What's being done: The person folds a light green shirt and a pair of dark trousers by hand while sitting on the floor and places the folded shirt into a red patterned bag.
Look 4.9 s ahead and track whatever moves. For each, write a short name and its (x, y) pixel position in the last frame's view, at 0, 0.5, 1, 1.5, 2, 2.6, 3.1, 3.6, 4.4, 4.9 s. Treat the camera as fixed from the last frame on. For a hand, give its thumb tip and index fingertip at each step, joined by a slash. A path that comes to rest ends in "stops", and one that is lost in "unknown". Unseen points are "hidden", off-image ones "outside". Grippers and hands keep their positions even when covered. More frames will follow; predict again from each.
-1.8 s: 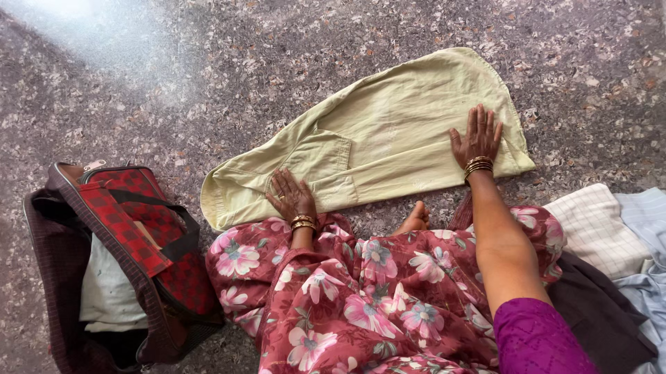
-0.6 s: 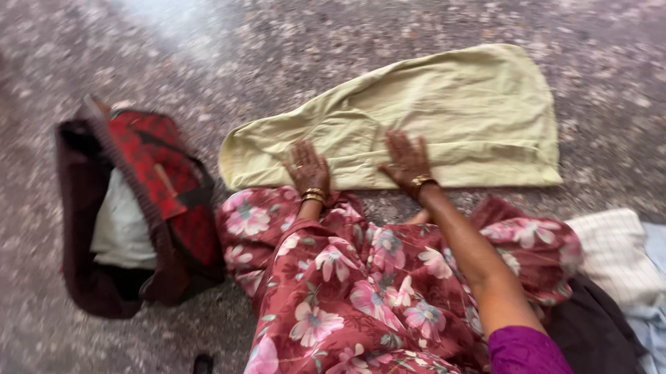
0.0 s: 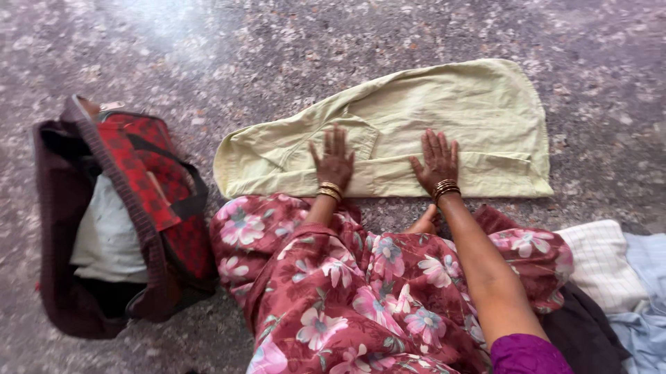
light green shirt: (393, 138) (393, 138) (393, 138) (380, 145) (371, 148) stops
left hand: (347, 149)/(334, 128) (304, 142)/(288, 125) (288, 118)/(266, 106) (297, 107)/(290, 89) (288, 117)/(288, 117) (289, 140)/(288, 131) (294, 138)/(294, 136) (296, 144)/(294, 143) (341, 158)/(340, 154) (340, 156)/(343, 148)
right hand: (411, 158)/(425, 133) (467, 136)/(492, 118) (529, 121)/(559, 110) (491, 81)/(490, 45) (514, 111)/(511, 101) (515, 143)/(509, 139) (506, 147)/(503, 143) (504, 153)/(498, 147) (520, 125)/(523, 120) (520, 121)/(524, 129)

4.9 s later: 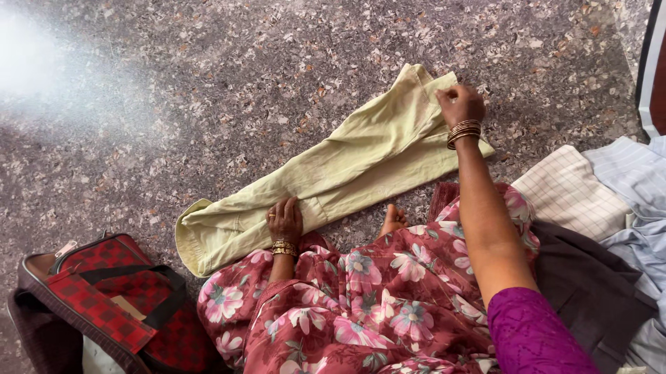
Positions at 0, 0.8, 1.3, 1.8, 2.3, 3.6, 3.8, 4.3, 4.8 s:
light green shirt: (338, 175) (341, 184) (342, 185) (345, 180) (345, 176) (328, 188) (333, 184) (321, 189) (321, 189)
left hand: (296, 206)/(294, 198) (303, 203)/(299, 197) (312, 194)/(305, 179) (325, 202)/(321, 183) (326, 201)/(322, 184) (287, 200)/(272, 189) (283, 197)/(268, 185) (317, 196)/(304, 178) (319, 195)/(305, 178)
right hand: (440, 91)/(450, 96) (443, 116)/(443, 111) (438, 106)/(446, 100) (438, 88)/(440, 93) (451, 81)/(457, 78) (424, 108)/(444, 92) (440, 102)/(447, 103) (320, 191)/(315, 167) (387, 124)/(405, 97)

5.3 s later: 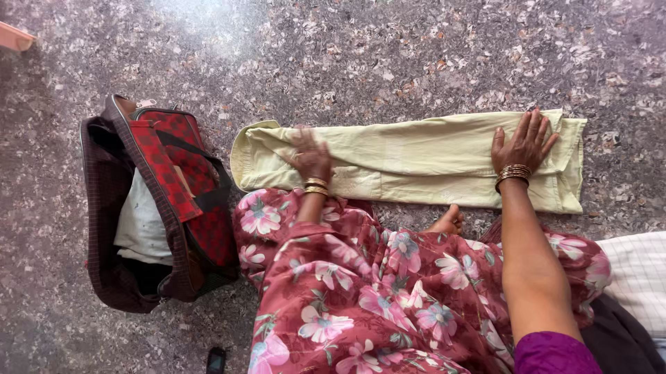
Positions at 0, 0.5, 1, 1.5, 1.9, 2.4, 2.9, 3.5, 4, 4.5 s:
light green shirt: (406, 161) (406, 161) (389, 166) (385, 164) (396, 171) stops
left hand: (323, 141)/(304, 127) (310, 155)/(310, 139) (309, 156)/(309, 151) (310, 161)/(309, 159) (364, 153)/(361, 137) (376, 167)/(370, 141) (351, 159)/(343, 135) (357, 159)/(345, 137) (364, 163)/(361, 140) (365, 162)/(362, 138)
right hand: (501, 129)/(532, 111) (500, 127)/(531, 108) (455, 172)/(448, 152) (482, 171)/(477, 165) (431, 157)/(430, 142) (471, 146)/(502, 124) (522, 155)/(557, 138) (496, 145)/(526, 126) (427, 150)/(454, 121) (527, 136)/(565, 119)

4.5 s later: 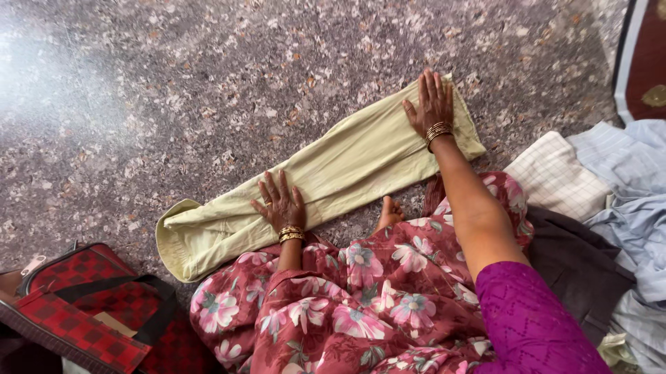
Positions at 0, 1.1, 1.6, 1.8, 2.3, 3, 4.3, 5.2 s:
left hand: (293, 189)/(279, 170) (273, 199)/(255, 187) (245, 204)/(223, 197) (233, 209)/(210, 206) (248, 204)/(220, 201) (304, 179)/(291, 163) (273, 197)/(255, 185) (235, 203)/(212, 199)
right hand: (404, 100)/(423, 74) (385, 125)/(396, 98) (384, 122)/(395, 96) (383, 122)/(393, 96) (380, 122)/(389, 96) (344, 138)/(353, 111) (389, 131)/(395, 106) (391, 132)/(397, 107)

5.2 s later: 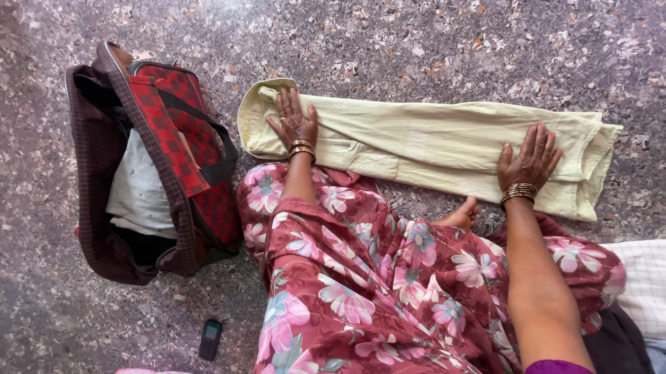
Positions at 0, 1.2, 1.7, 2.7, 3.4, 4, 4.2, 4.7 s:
light green shirt: (421, 146) (421, 146) (421, 146) (423, 146) (431, 147) (425, 142) (425, 142) (437, 143)
left hand: (309, 106)/(291, 88) (414, 133)/(407, 103) (394, 137)/(391, 111) (389, 138)/(390, 114) stops
right hand: (507, 145)/(534, 126) (525, 145)/(557, 127) (451, 134)/(478, 109) (618, 133)/(615, 139) (620, 148)/(636, 136) (622, 124)/(627, 125) (630, 126)/(639, 124) (489, 137)/(525, 115)

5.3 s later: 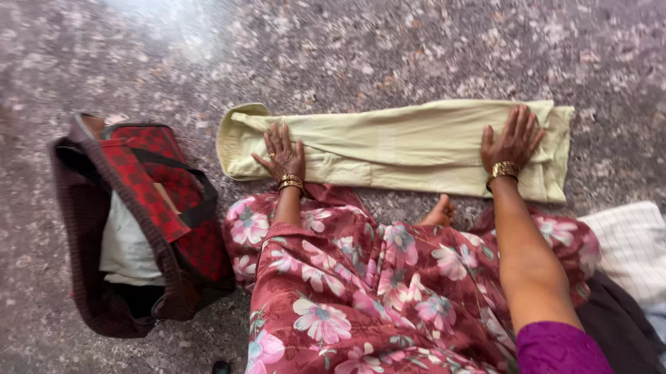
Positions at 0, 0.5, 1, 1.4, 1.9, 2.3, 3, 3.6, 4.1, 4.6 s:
left hand: (302, 144)/(288, 126) (324, 139)/(306, 122) (297, 134)/(274, 124) (351, 144)/(333, 122) (348, 148)/(330, 126) (350, 146)/(330, 124) (305, 150)/(287, 134) (372, 154)/(360, 132) (365, 156)/(356, 133) (364, 153)/(353, 131)
right hand: (489, 127)/(518, 107) (486, 125)/(513, 106) (488, 126)/(516, 106) (491, 122)/(518, 101) (423, 133)/(445, 106) (500, 118)/(533, 99) (442, 143)/(461, 120) (442, 141)/(462, 117) (504, 134)/(536, 118) (367, 153)/(379, 125)

